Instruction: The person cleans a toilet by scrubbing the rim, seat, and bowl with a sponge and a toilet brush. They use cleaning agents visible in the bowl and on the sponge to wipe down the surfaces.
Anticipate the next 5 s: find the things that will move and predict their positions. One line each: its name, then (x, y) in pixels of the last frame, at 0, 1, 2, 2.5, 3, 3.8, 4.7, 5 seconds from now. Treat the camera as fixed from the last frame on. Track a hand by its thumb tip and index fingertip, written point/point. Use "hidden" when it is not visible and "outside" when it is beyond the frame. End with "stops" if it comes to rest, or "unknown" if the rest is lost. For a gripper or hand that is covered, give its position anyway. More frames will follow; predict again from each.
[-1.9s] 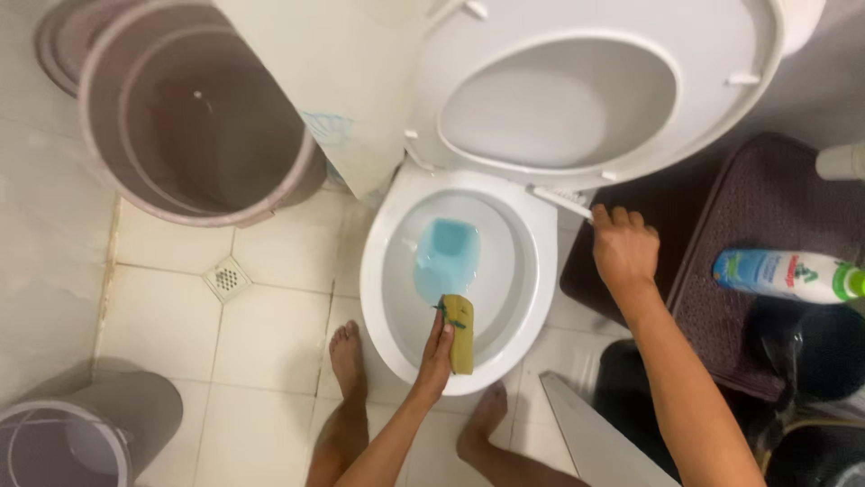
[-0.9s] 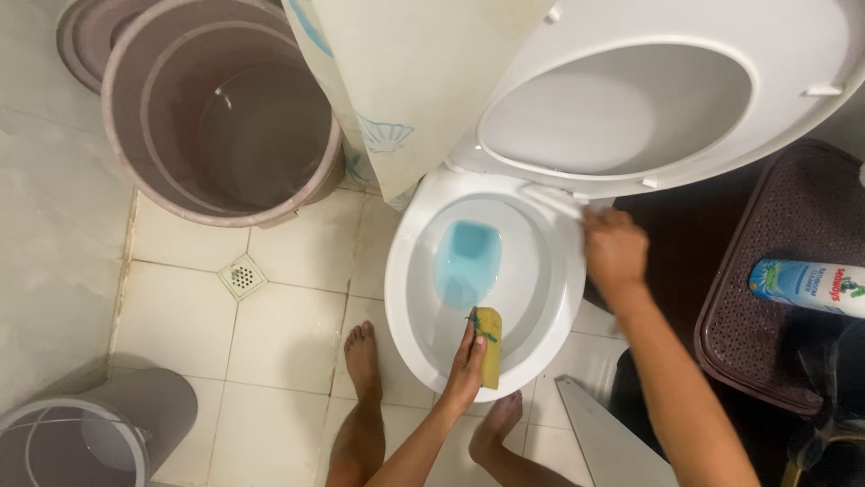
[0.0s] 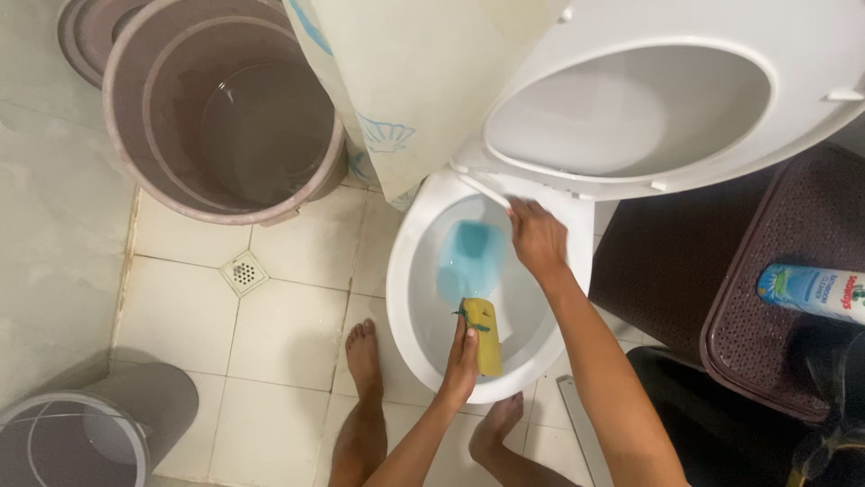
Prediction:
white scrub brush: (489, 192) (541, 192) (461, 198) (462, 182) (476, 176) (554, 207) (575, 212) (572, 213)
right hand: (511, 211)/(510, 200) (558, 206)/(560, 199) (485, 219)/(483, 214) (484, 203)/(484, 194) (488, 193)/(492, 184) (568, 223)/(571, 214) (596, 234)/(594, 226) (595, 236)/(592, 227)

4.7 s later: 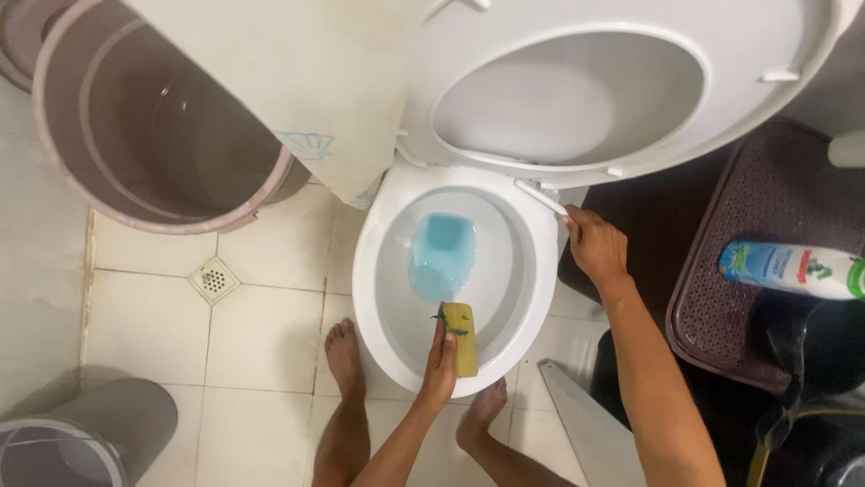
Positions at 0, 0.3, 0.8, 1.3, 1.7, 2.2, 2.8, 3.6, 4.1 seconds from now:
yellow and green sponge: (461, 338) (460, 339) (460, 338) (458, 339) (460, 342) (460, 341) (459, 339) (432, 221) (394, 198)
white scrub brush: (547, 202) (544, 203) (469, 191) (487, 190) (500, 198) (543, 211) (523, 210) (694, 282) (716, 296)
left hand: (449, 331)/(442, 308) (449, 332)/(442, 310) (449, 331)/(443, 308) (448, 332)/(442, 309) (450, 333)/(444, 312) (450, 333)/(445, 311) (450, 328)/(440, 309) (429, 244)/(431, 211) (387, 218)/(394, 187)
right hand: (569, 222)/(568, 215) (568, 225)/(565, 216) (490, 207)/(489, 195) (511, 208)/(512, 199) (519, 214)/(519, 204) (563, 231)/(567, 221) (543, 237)/(545, 224) (689, 303)/(699, 307) (672, 337)/(689, 326)

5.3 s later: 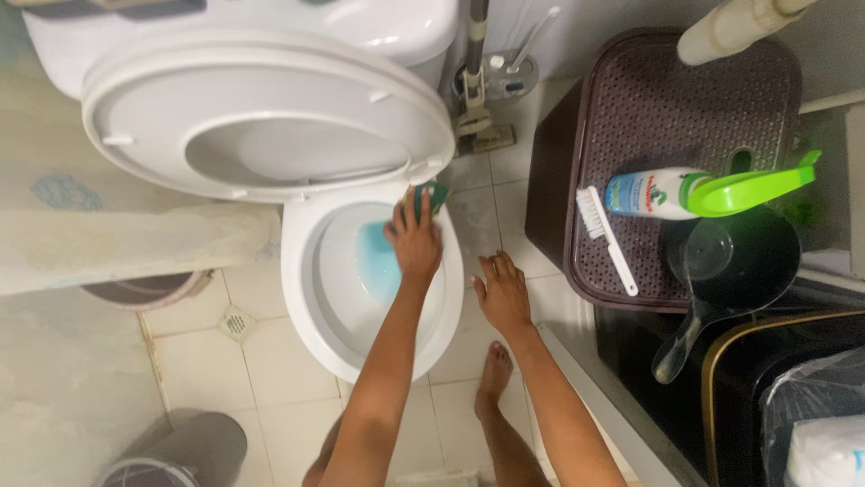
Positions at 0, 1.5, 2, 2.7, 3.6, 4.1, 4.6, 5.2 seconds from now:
yellow and green sponge: (428, 199) (311, 282) (335, 319) (465, 277) (319, 235) (267, 214) (239, 130) (252, 66)
left hand: (432, 228)/(424, 194) (315, 306)/(312, 278) (340, 347)/(338, 318) (463, 305)/(470, 277) (317, 263)/(319, 232) (298, 240)/(272, 220) (256, 161)/(251, 142) (242, 114)/(268, 98)
right hand: (475, 278)/(482, 257) (481, 281)/(488, 262) (489, 284)/(497, 267) (507, 287)/(510, 273) (497, 264)/(500, 247) (417, 116)/(421, 86) (414, 100)/(413, 78) (424, 106)/(416, 78)

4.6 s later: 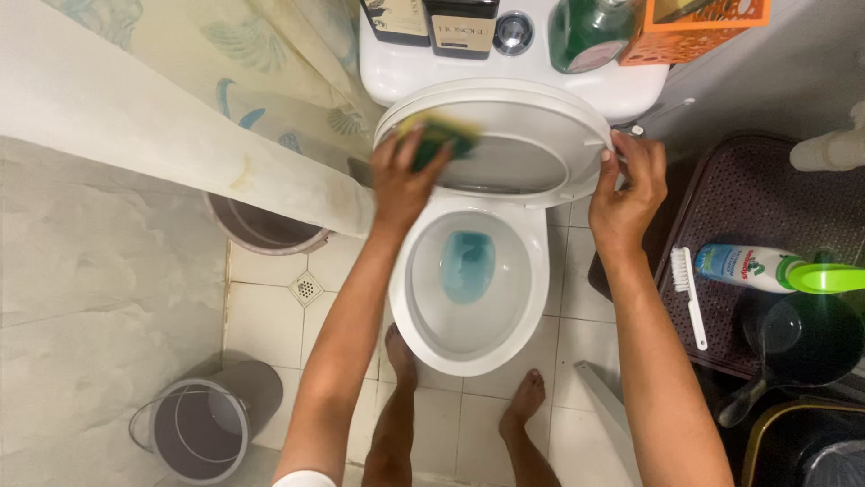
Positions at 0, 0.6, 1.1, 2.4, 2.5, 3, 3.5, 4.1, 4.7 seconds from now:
yellow and green sponge: (439, 138) (489, 100) (509, 104) (594, 149) (595, 160) (540, 206) (466, 205) (435, 116) (398, 185)
left hand: (438, 163)/(450, 148) (459, 129)/(497, 124) (477, 117)/(542, 112) (576, 166)/(617, 163) (575, 176)/(622, 175) (519, 220)/(541, 208) (448, 210)/(470, 204) (426, 143)/(455, 136) (423, 192)/(401, 182)
right hand: (606, 147)/(612, 133) (607, 152)/(611, 132) (605, 154)/(610, 132) (661, 158)/(628, 150) (665, 155)/(630, 142) (615, 149)/(617, 149) (612, 150)/(613, 149) (615, 154)/(621, 151) (605, 151)/(613, 150)

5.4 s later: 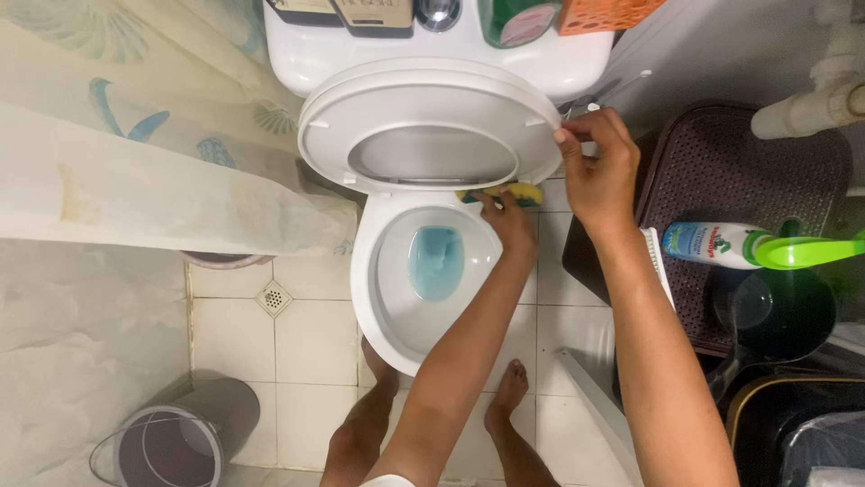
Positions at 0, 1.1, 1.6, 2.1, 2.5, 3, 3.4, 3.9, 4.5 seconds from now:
yellow and green sponge: (506, 196) (489, 100) (264, 207) (286, 238) (349, 162) (460, 108) (479, 162) (417, 112) (419, 174)
white toilet seat ring: (431, 139) (369, 150) (416, 197) (425, 316) (433, 298) (424, 292) (426, 292) (425, 294) (428, 302)
left hand: (501, 187)/(474, 190) (458, 141)/(506, 116) (305, 229)/(252, 211) (294, 266)/(259, 230) (358, 192)/(351, 165) (438, 124)/(461, 112) (452, 178)/(492, 168) (392, 132)/(417, 121) (393, 179)/(431, 176)
right hand: (553, 128)/(562, 124) (551, 136)/(555, 124) (546, 203)/(544, 192) (506, 358)/(517, 338) (474, 341)/(507, 326) (474, 341)/(510, 324) (480, 335)/(496, 333) (473, 344)/(493, 341) (504, 315)/(517, 311)

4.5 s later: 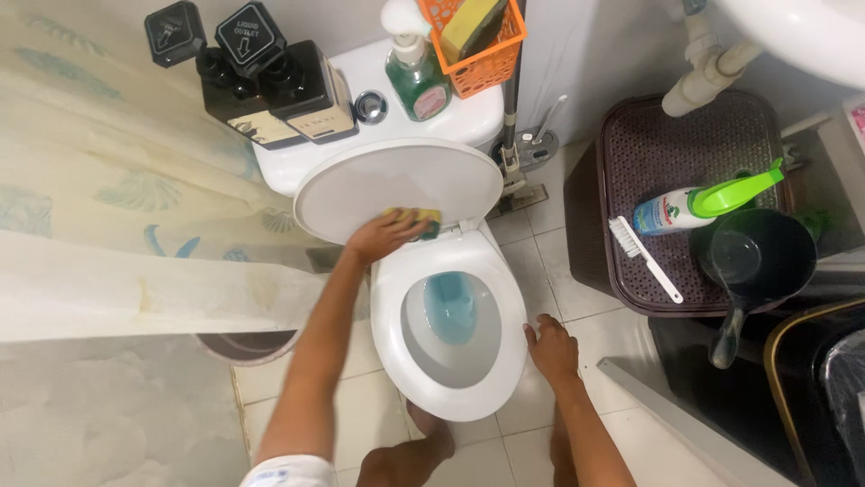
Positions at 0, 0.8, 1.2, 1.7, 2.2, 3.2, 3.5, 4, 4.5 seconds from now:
yellow and green sponge: (416, 223) (406, 204) (411, 231) (409, 251) (419, 359) (426, 271) (407, 345) (332, 312) (399, 331)
white toilet lid: (397, 188) (397, 188) (397, 188) (397, 188) (397, 188) (397, 188) (397, 188) (379, 207) (431, 304)
left hand: (397, 234)/(427, 222) (387, 216)/(411, 206) (396, 243)/(413, 223) (401, 271)/(412, 245) (422, 382)/(412, 355) (424, 294)/(423, 266) (414, 366)/(402, 341) (348, 326)/(322, 305) (394, 352)/(403, 322)
right hand: (528, 327)/(540, 321) (511, 307)/(520, 297) (532, 318)/(540, 309) (525, 316)/(531, 308) (510, 337)/(517, 329) (566, 330)/(569, 323) (535, 322)/(539, 314) (400, 181)/(413, 140) (464, 365)/(499, 325)

